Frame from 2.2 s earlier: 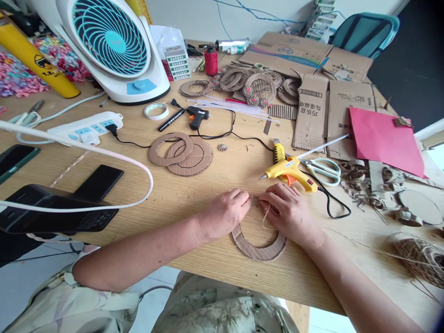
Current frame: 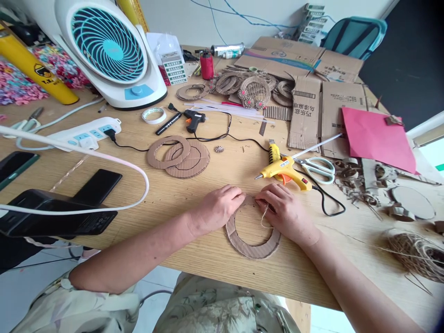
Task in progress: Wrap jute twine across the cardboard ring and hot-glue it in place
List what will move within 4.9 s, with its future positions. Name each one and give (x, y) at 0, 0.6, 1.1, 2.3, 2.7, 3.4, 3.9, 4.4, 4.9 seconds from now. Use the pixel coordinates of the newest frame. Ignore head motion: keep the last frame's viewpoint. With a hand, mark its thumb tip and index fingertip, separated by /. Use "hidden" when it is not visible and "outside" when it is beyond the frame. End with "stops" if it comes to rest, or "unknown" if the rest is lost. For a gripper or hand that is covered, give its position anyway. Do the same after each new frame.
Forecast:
yellow hot glue gun: (284, 170) (284, 170) (284, 170) (284, 170) (284, 170) (284, 170) (280, 169) (288, 168) (299, 182)
left hand: (237, 202)/(244, 201) (231, 195)/(246, 194) (234, 200)/(248, 195) (236, 200)/(248, 198) (232, 194)/(248, 189) (232, 192)/(248, 191) (233, 189)/(243, 190) (249, 174)/(253, 165) (294, 190)/(292, 179)
right hand: (260, 200)/(256, 203) (260, 201)/(257, 202) (259, 201)/(257, 203) (259, 201)/(257, 203) (262, 201)/(258, 199) (282, 194)/(274, 185) (276, 181)/(288, 167) (284, 182)/(304, 160) (291, 189)/(319, 173)

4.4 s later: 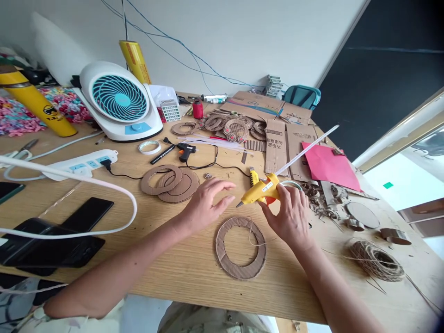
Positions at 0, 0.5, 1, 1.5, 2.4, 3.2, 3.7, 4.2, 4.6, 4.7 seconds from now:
yellow hot glue gun: (264, 191) (270, 202) (272, 202) (275, 192) (251, 199) (259, 200) (257, 196) (251, 191) (257, 191) (258, 191)
left hand: (233, 197)/(236, 189) (266, 208)/(264, 199) (262, 202)/(265, 195) (276, 217)/(279, 221) (274, 217)/(263, 196) (270, 220)/(267, 199) (273, 226)/(268, 201) (264, 214)/(258, 195) (257, 212)/(258, 197) (257, 212)/(259, 197)
right hand: (262, 202)/(275, 184) (267, 208)/(282, 194) (267, 210)/(268, 205) (274, 208)/(273, 204) (265, 215)/(269, 204) (264, 235)/(260, 200) (264, 233)/(265, 199) (274, 228)/(267, 230) (272, 223)/(271, 249) (273, 223)/(272, 248)

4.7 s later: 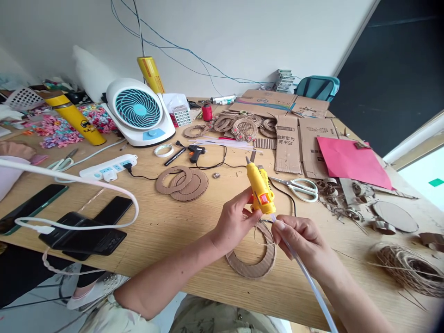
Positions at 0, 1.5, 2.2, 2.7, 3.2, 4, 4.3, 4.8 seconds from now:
yellow hot glue gun: (260, 189) (283, 184) (300, 195) (282, 216) (276, 215) stops
jute twine strand: (255, 232) (255, 232) (253, 232) (254, 222) (252, 223) stops
left hand: (262, 210)/(264, 195) (267, 204)/(274, 193) (247, 219)/(247, 222) (248, 227)/(242, 208) (246, 227)/(240, 217) stops
right hand: (276, 220)/(277, 247) (281, 201)/(279, 198) (307, 208)/(291, 210) (289, 221)/(283, 232) (282, 221)/(278, 233) stops

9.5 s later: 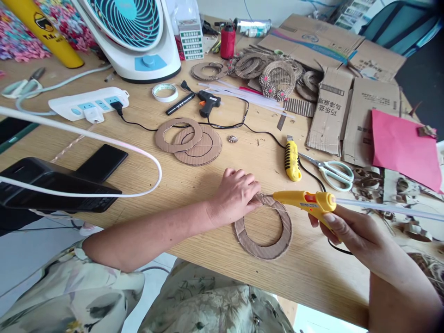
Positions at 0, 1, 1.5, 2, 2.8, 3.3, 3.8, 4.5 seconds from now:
yellow hot glue gun: (310, 203) (305, 199) (322, 174) (302, 173) stops
jute twine strand: (270, 206) (269, 206) (268, 208) (259, 212) (274, 217) stops
left hand: (260, 204)/(254, 194) (260, 203)/(254, 194) (257, 204)/(252, 193) (254, 203)/(257, 194) (255, 200)/(257, 199) (255, 199)/(261, 196) (255, 201)/(264, 197) (255, 200)/(262, 193)
right hand: (322, 215)/(312, 221) (320, 215)/(316, 224) (336, 179)/(312, 188) (307, 182)/(310, 179) (280, 205)/(273, 202) stops

